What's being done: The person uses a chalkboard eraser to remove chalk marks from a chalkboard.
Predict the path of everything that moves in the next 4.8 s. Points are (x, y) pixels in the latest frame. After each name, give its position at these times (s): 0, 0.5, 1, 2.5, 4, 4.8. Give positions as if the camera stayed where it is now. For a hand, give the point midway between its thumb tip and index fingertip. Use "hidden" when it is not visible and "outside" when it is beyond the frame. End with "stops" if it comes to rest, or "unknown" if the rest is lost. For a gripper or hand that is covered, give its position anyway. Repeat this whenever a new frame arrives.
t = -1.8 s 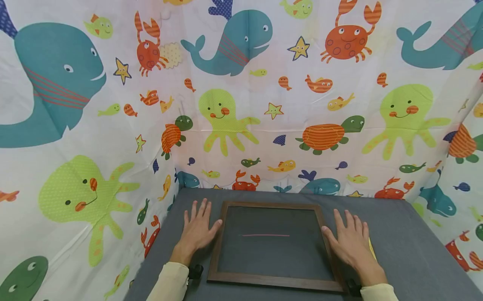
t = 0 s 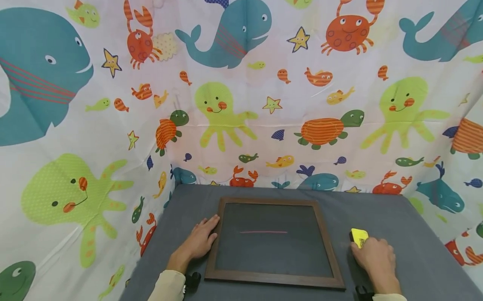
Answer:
yellow chalkboard eraser: (363, 244) (363, 238) (335, 223) (283, 229) (234, 230) (265, 229)
right hand: (363, 247) (363, 241) (338, 221) (288, 227) (236, 226) (268, 225)

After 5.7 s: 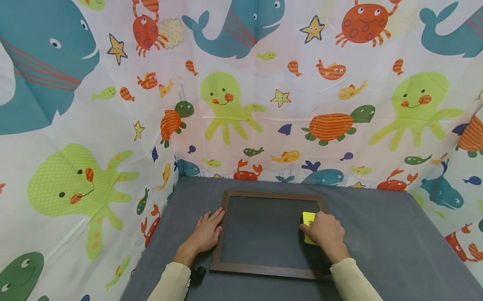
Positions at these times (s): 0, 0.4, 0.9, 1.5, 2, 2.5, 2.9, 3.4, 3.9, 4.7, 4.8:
yellow chalkboard eraser: (310, 228) (310, 228) (292, 225) (259, 222) (236, 224) (240, 224) (263, 224) (292, 226) (303, 228) (329, 217) (336, 219)
right hand: (311, 225) (310, 224) (292, 221) (260, 218) (237, 220) (241, 220) (264, 219) (294, 223) (305, 224) (330, 215) (337, 216)

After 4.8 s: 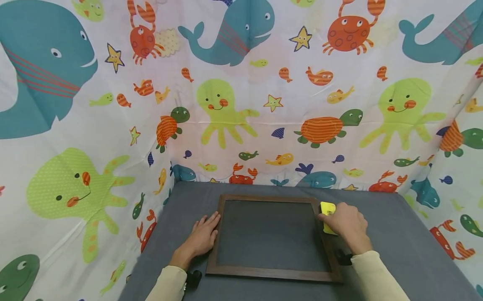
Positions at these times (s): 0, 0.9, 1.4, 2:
yellow chalkboard eraser: (329, 218) (352, 240) (352, 241) (351, 245)
right hand: (330, 215) (352, 237) (351, 234) (337, 203)

